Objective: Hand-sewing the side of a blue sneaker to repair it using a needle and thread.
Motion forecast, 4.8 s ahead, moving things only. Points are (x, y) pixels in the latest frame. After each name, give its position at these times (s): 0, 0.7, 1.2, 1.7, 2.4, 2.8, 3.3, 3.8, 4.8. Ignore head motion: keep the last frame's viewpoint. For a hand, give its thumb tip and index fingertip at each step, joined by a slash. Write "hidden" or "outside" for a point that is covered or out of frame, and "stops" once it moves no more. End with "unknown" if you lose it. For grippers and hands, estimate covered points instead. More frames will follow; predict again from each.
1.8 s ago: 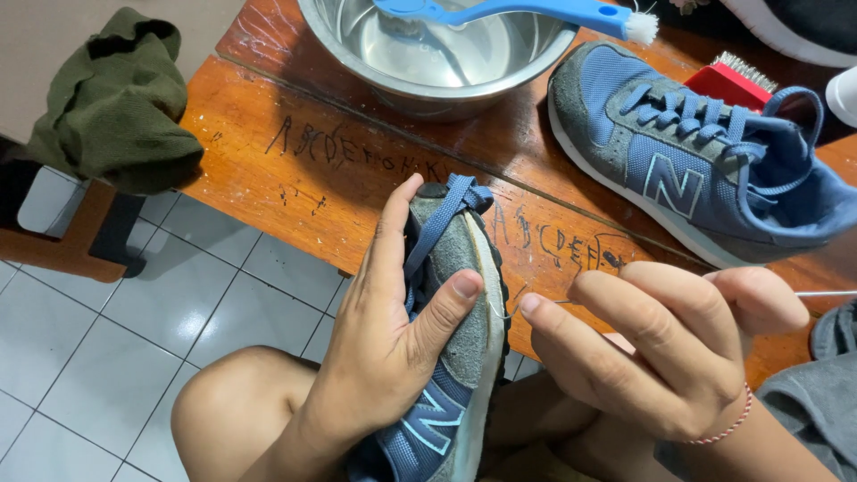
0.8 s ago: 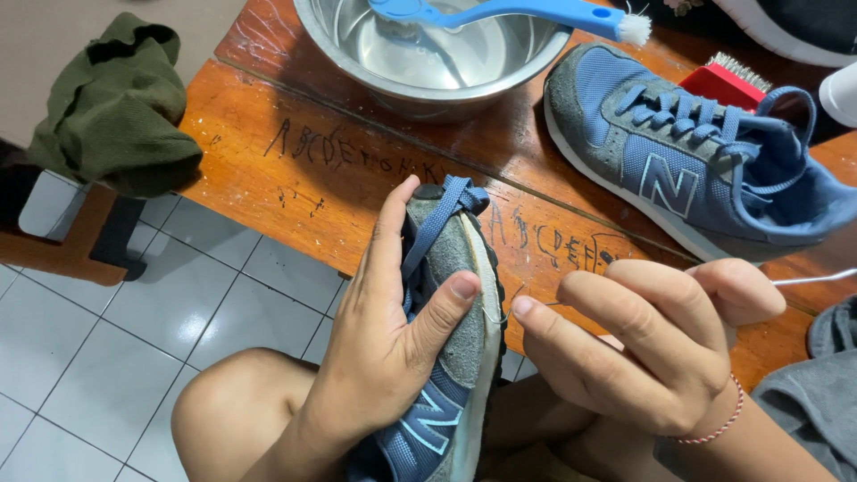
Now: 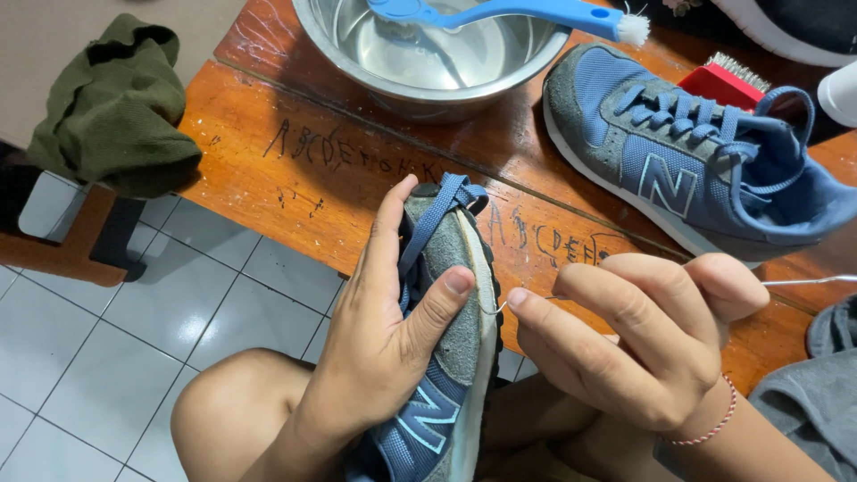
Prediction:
blue and gray sneaker: (447, 348) (450, 349) (447, 353) (441, 365) (427, 390) (420, 382) (428, 361) stops
thin curved needle with white thread: (503, 305) (509, 305) (508, 291) (540, 261) (496, 294) (488, 269) (524, 185) (481, 155) (517, 182)
left hand: (461, 271)/(407, 177) (462, 273)/(410, 179) (461, 276)/(408, 180) (451, 278)/(407, 181) (450, 288)/(407, 183) (440, 282)/(401, 179) (440, 272)/(407, 178) (451, 270)/(409, 173) (443, 279)/(412, 174)
right hand: (542, 302)/(519, 302) (568, 295)/(516, 302) (549, 272)/(521, 284) (563, 242)/(559, 246) (510, 272)/(498, 283) (494, 264)/(479, 272) (533, 188)/(527, 185) (498, 203)/(466, 165) (543, 179)/(538, 180)

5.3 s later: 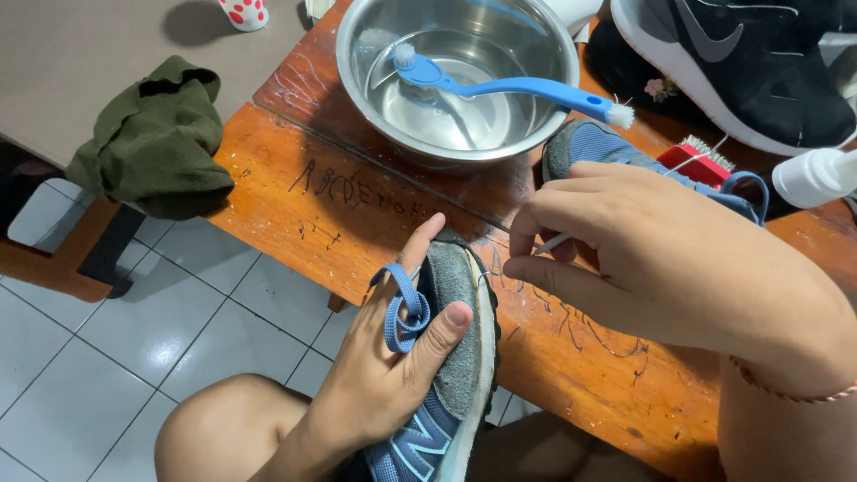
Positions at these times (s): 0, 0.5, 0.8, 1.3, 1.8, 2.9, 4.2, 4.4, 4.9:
thin curved needle with white thread: (498, 273) (495, 279) (494, 279) (487, 302) (501, 284) (509, 281) (508, 304) (510, 300) (513, 327)
right hand: (506, 274)/(534, 278) (512, 279)/(530, 279) (507, 293)/(525, 281) (508, 301)/(518, 308) (511, 290)/(536, 282) (517, 290)/(521, 290) (538, 294)/(522, 309) (542, 284)/(515, 300) (543, 316)/(523, 345)

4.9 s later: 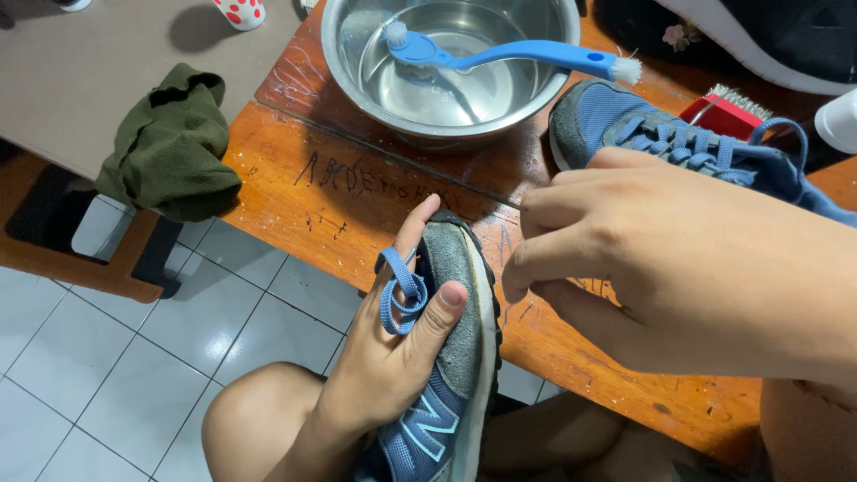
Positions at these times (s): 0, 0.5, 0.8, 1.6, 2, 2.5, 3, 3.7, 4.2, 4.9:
thin curved needle with white thread: (509, 305) (497, 312) (505, 303) (503, 270) (509, 264) (502, 261) (504, 259) (504, 256) (502, 238) (515, 224)
right hand: (538, 292)/(521, 322) (529, 296)/(517, 318) (528, 279)/(533, 301) (531, 255)/(515, 269) (540, 260)/(519, 264) (528, 249)/(528, 257) (530, 240)/(525, 258) (526, 245)/(515, 252) (534, 220)/(511, 225) (548, 214)/(534, 215)

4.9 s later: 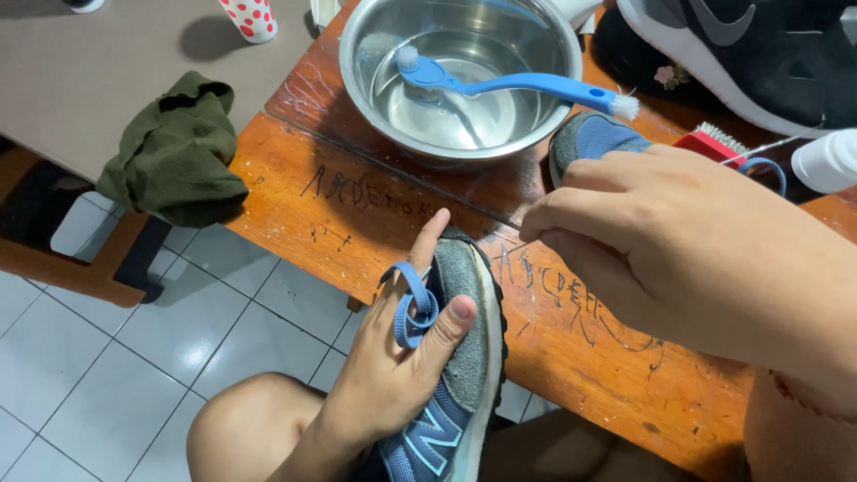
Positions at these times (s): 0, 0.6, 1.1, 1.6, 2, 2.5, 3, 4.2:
thin curved needle with white thread: (518, 246) (510, 254) (510, 262) (509, 274) (510, 277) (513, 274) (510, 282) (509, 282)
right hand: (550, 239)/(536, 238) (522, 271)/(483, 260) (550, 257)/(545, 268) (545, 275)/(536, 276) (542, 278)/(556, 284) (553, 274)/(527, 259) (543, 277)/(530, 289) (541, 270)/(516, 285)

